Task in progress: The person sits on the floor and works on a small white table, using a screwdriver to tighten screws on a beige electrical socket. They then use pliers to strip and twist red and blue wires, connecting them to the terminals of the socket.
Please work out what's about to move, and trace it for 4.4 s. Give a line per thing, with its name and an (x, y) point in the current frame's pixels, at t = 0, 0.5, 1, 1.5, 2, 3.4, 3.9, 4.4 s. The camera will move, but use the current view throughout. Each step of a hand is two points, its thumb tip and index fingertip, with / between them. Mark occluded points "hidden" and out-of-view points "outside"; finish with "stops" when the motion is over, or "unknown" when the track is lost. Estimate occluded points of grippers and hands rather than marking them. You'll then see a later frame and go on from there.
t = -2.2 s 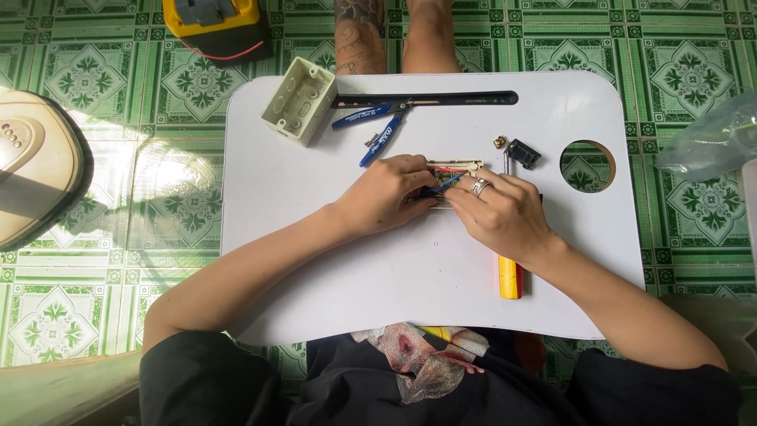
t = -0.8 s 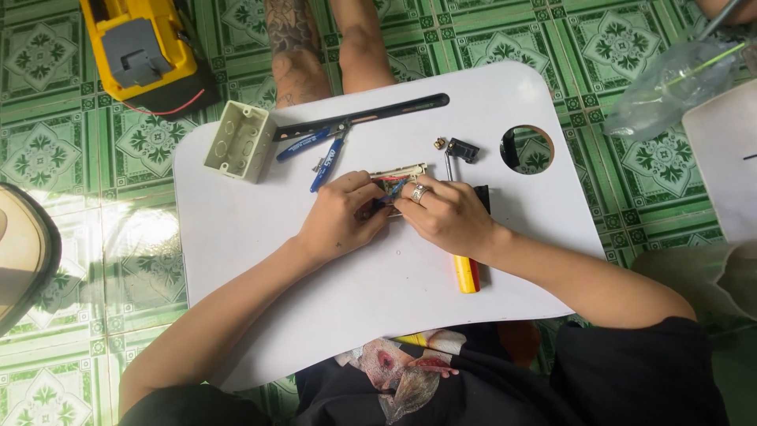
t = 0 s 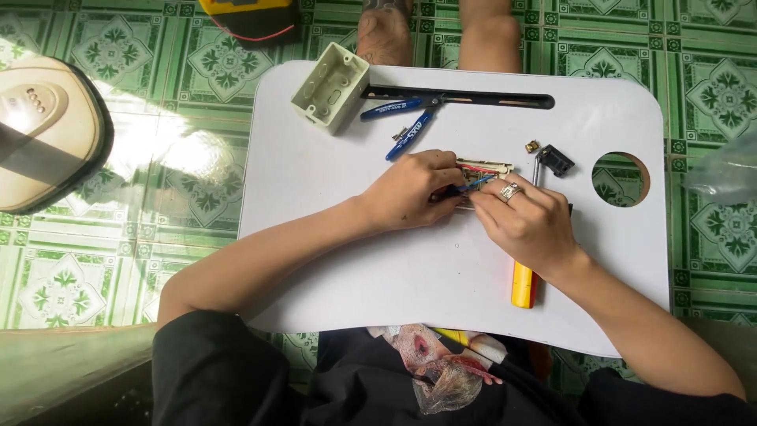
left hand: (461, 197)/(461, 185) (460, 195)/(462, 182) (461, 198)/(461, 185) (459, 193)/(461, 182) (475, 198)/(483, 176) (462, 198)/(465, 185) (460, 194)/(462, 182) (461, 190)/(463, 179)
right hand: (477, 189)/(480, 199) (475, 188)/(479, 194) (487, 189)/(475, 193) (482, 190)/(474, 192) (496, 195)/(488, 202) (480, 189)/(481, 194) (485, 188)/(479, 189) (489, 186)/(474, 184)

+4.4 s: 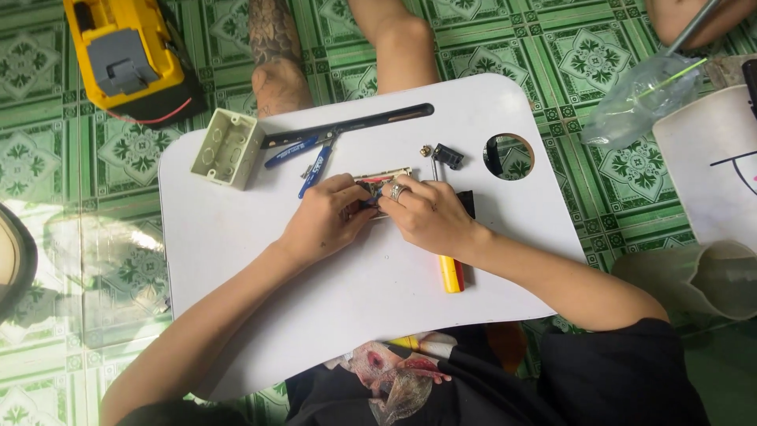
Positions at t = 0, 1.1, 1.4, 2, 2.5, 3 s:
right hand: (394, 198)/(382, 200) (384, 198)/(387, 200) (381, 199)/(386, 202) (380, 203)/(382, 203) (381, 202)/(383, 204) (376, 195)/(379, 205)

